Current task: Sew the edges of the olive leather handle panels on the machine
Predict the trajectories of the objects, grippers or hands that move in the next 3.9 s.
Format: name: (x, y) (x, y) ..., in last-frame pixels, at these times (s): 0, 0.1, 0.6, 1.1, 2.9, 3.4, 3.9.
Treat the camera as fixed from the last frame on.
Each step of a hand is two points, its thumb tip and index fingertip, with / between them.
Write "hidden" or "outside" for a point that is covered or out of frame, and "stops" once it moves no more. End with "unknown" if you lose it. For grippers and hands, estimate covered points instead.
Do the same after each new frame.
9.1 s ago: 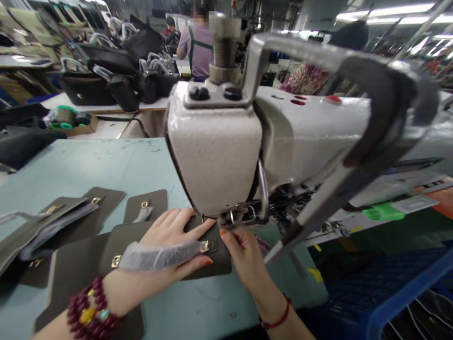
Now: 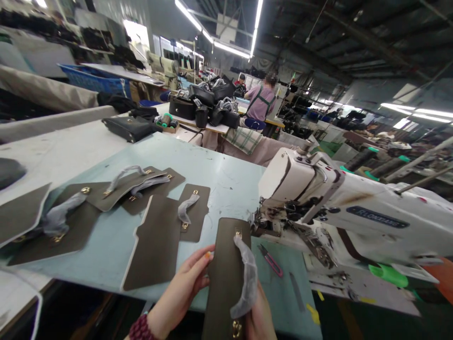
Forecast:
olive leather panel with wrapped handle: (231, 279) (229, 281) (227, 287) (243, 296) (260, 277) (255, 278) (241, 282)
left hand: (210, 254)/(215, 247) (212, 258)/(217, 255) (213, 262)/(221, 257) (232, 280)/(240, 269) (264, 261)/(257, 238) (248, 283)/(256, 262) (232, 267)/(245, 268)
right hand: (249, 269)/(232, 264) (248, 267)/(234, 263) (245, 271)/(240, 262) (253, 323)/(254, 289) unknown

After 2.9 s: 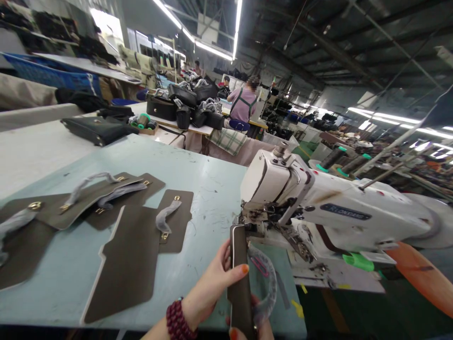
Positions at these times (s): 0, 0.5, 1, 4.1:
olive leather panel with wrapped handle: (242, 281) (238, 284) (224, 290) (222, 249)
left hand: (246, 265)/(240, 241) (229, 291)/(239, 266) (215, 274)/(229, 274) (209, 241)/(212, 232)

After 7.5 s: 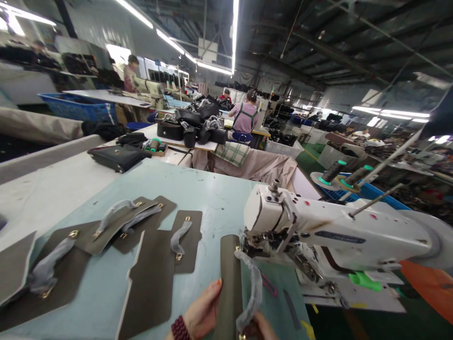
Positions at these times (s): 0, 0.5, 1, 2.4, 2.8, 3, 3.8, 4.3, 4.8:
olive leather panel with wrapped handle: (232, 288) (220, 291) (209, 284) (228, 226) (228, 226) (228, 226) (228, 226) hidden hidden
olive leather panel with wrapped handle: (185, 241) (185, 241) (185, 241) (184, 243) (180, 287) (173, 302) (211, 273) (222, 232) (225, 229)
left hand: (223, 280)/(234, 286) (215, 272)/(234, 295) (198, 277)/(204, 278) (170, 254)/(168, 250) (154, 329)/(163, 295) unknown

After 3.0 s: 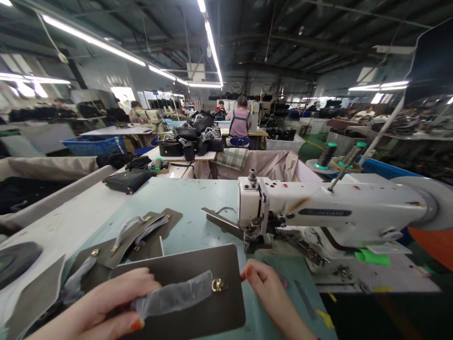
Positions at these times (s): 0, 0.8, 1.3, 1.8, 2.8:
olive leather panel with wrapped handle: (177, 293) (216, 268) (225, 229) stops
right hand: (247, 267)/(243, 279) (241, 268)/(237, 286) (245, 247)/(244, 263) (247, 243)/(243, 259) (245, 242)/(237, 253)

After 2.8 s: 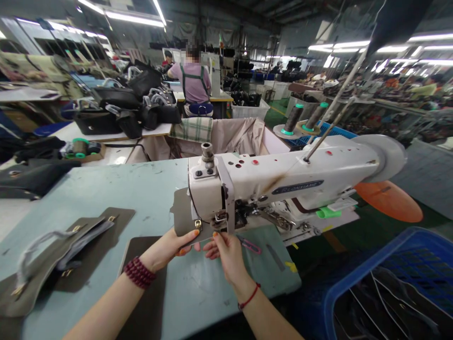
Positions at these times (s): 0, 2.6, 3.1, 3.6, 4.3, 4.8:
olive leather panel with wrapped handle: (190, 215) (187, 253) (187, 253) (191, 253) (168, 253) (167, 251)
pink thread snips: (251, 246) (199, 235) (226, 241) (253, 247) stops
left hand: (199, 230)/(197, 246) (160, 219)/(168, 222) unknown
right hand: (215, 230)/(209, 241) (207, 238)/(209, 238) unknown

